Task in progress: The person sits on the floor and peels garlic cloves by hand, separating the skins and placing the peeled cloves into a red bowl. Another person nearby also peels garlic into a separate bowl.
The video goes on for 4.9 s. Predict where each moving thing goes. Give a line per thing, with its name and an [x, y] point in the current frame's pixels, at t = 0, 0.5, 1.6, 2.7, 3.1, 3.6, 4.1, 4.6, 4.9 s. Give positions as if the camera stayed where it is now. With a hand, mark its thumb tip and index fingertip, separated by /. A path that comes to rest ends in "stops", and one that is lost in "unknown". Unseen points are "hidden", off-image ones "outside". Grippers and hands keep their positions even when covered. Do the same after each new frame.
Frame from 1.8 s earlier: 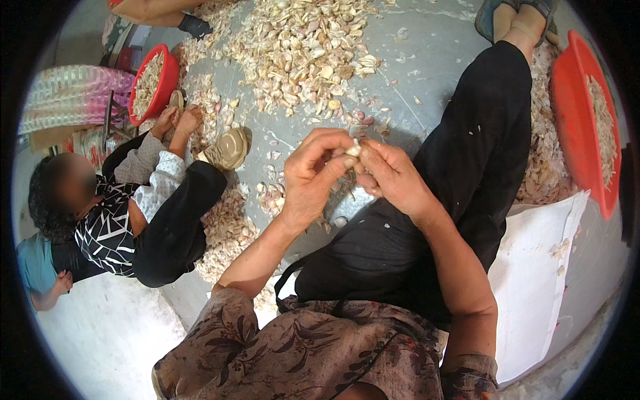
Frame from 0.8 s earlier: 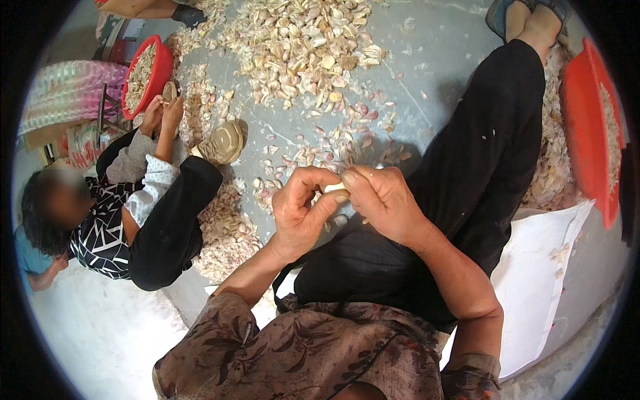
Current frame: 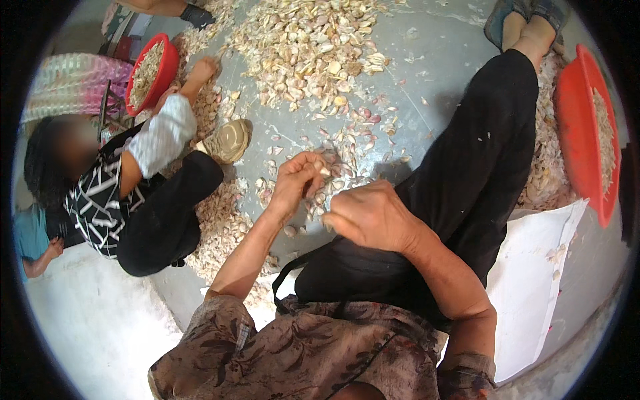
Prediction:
slim garlic piece: hidden [368, 127] [345, 157] hidden hidden hidden hidden hidden hidden
handful of garlic stems and pieces: hidden hidden hidden [423, 133] [432, 135] [427, 132] [386, 135] [427, 140] [428, 138]
left hand: [320, 163]/[324, 164] [365, 129]/[366, 122] [344, 161]/[343, 154] [332, 113]/[331, 103] [338, 144]/[336, 135] [365, 133]/[368, 124] [363, 124]/[372, 123] [338, 216]/[342, 189] [357, 128]/[355, 114]
right hand: [331, 216]/[341, 212] [437, 115]/[425, 140] [356, 155]/[370, 150] [430, 114]/[418, 116] [440, 113]/[428, 114] [435, 109]/[423, 116] [371, 137]/[373, 138] [439, 111]/[422, 118] [437, 107]/[423, 119]

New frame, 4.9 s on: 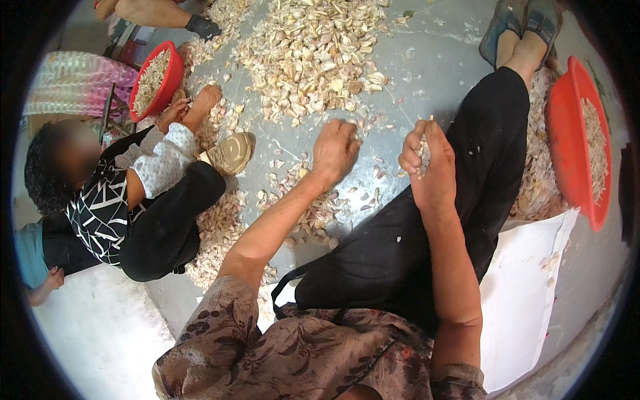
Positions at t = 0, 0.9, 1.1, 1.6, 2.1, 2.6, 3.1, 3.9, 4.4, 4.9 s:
handful of garlic stems and pieces: [423, 154] [415, 156] [412, 162] [389, 148] [389, 155] [390, 156] [387, 162] [361, 176] [368, 179] [374, 168]
garlic piece with stem: hidden [375, 78] [371, 79] [360, 139] [369, 146] hidden hidden hidden hidden hidden
garlic clove cluster: hidden hidden hidden [382, 80] [382, 80] [382, 80] [377, 77] [354, 182] [354, 164] [351, 173]
left hand: [356, 144]/[354, 131] [371, 99]/[375, 84] [366, 97]/[368, 89] [359, 141]/[358, 137] [373, 155]/[369, 152] [353, 120]/[358, 116] [373, 83]/[375, 74] [351, 169]/[353, 165] [342, 156]/[349, 155] [358, 174]/[356, 168]
right hand: [431, 125]/[418, 136] [419, 125]/[407, 124] [414, 124]/[403, 124] [366, 155]/[378, 143] [380, 147]/[374, 152] [393, 136]/[381, 142] [386, 136]/[385, 155] [355, 171]/[362, 165] [368, 163]/[365, 174] [364, 163]/[369, 169]

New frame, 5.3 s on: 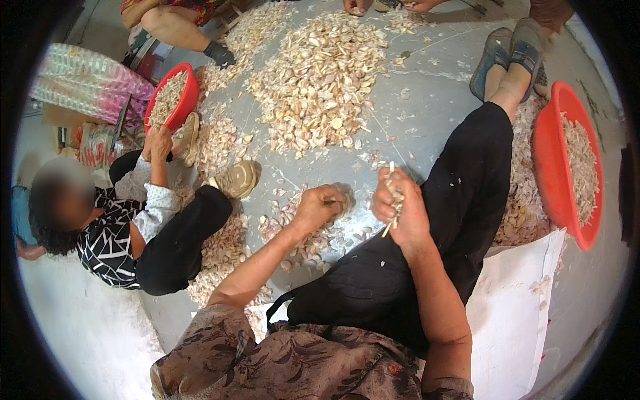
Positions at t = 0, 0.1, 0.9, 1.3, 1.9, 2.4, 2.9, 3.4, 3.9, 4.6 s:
handful of garlic stems and pieces: [394, 201] [392, 203] [378, 191] [375, 195] [369, 197] [365, 204] [386, 196] [354, 200] [419, 205] [382, 207]
garlic stems with root ends: hidden hidden [321, 138] [347, 180] [338, 194] [341, 200] [338, 188] [347, 194] hidden hidden
left hand: [345, 202]/[345, 199] [346, 194]/[349, 189] [324, 139]/[325, 136] [346, 181]/[350, 175] [333, 193]/[339, 182] [346, 201]/[346, 195] [325, 179]/[337, 171] [320, 181]/[352, 168] [322, 190]/[322, 172] [334, 200]/[337, 200]
right hand: [395, 173]/[388, 182] [390, 175]/[385, 189] [370, 174]/[368, 170] [368, 181]/[364, 177] [366, 188]/[359, 176] [357, 196]/[352, 195] [387, 178]/[373, 172] [348, 205]/[350, 187] [434, 183]/[413, 178] [367, 194]/[363, 185]

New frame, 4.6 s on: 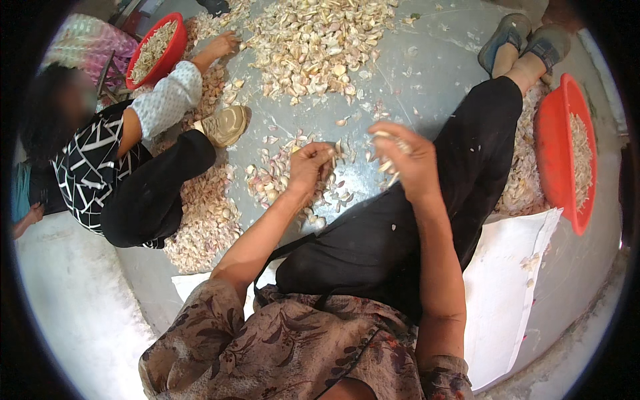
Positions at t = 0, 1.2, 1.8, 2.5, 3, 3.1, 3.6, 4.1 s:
handful of garlic stems and pieces: [391, 157] [588, 175] hidden hidden hidden hidden hidden hidden
partial garlic bulb: hidden hidden hidden hidden hidden hidden [342, 102] [364, 115]
left hand: [331, 151]/[334, 152] [343, 126]/[343, 115] [330, 170]/[330, 163] [357, 120]/[362, 114] [330, 154]/[334, 147] [337, 130]/[341, 117] [341, 108]/[344, 95] [362, 121]/[364, 119]
right hand: [376, 142]/[372, 133] [590, 164]/[588, 170] [578, 137]/[585, 128] [380, 156]/[376, 128] [357, 169]/[359, 167] [356, 166]/[360, 163] [377, 120]/[379, 116] [369, 118]/[370, 110]

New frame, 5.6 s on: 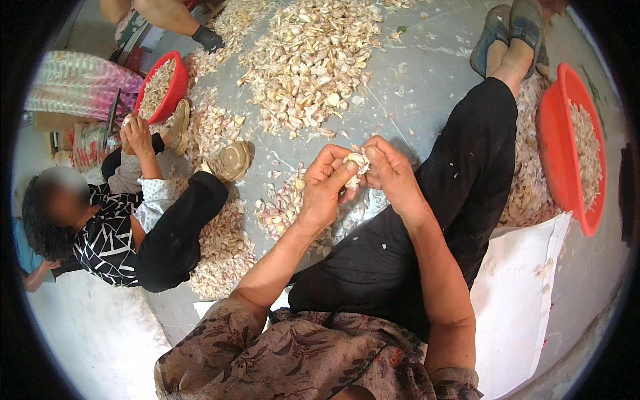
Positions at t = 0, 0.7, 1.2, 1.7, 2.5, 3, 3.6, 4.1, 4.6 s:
partial garlic bulb: [356, 164] [351, 162] [345, 170] [342, 171] [351, 177] [344, 176] [339, 187] [341, 179] [342, 180]
left hand: [353, 161]/[353, 159] [354, 164]/[351, 158] [346, 171]/[346, 160] [342, 171]/[337, 160] [352, 178]/[344, 168] [346, 182]/[341, 167] [345, 189]/[348, 188] [330, 176]/[341, 167] [330, 178]/[335, 177]
right hand: [367, 153]/[363, 161] [362, 155]/[362, 169] [359, 158]/[358, 173] [355, 166]/[359, 168] [357, 169]/[359, 179] [354, 175]/[359, 183] [344, 185]/[359, 185] [356, 174]/[360, 170] [347, 183]/[352, 180]

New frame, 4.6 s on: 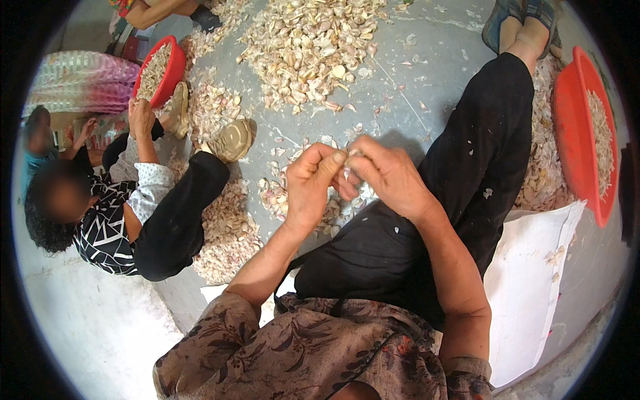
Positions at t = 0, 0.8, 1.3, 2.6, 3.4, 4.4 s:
small garlic clove: hidden hidden [336, 123] [358, 141] [351, 165] hidden
left hand: [337, 154]/[341, 153] [359, 166]/[366, 157] [327, 125]/[329, 119] [353, 148]/[352, 142] [342, 160]/[344, 141] [340, 142]/[342, 124]
right hand: [355, 159]/[361, 155] [413, 113]/[405, 122] [380, 131]/[381, 136] [364, 146]/[371, 149] [352, 168]/[355, 156] [372, 139]/[376, 143]

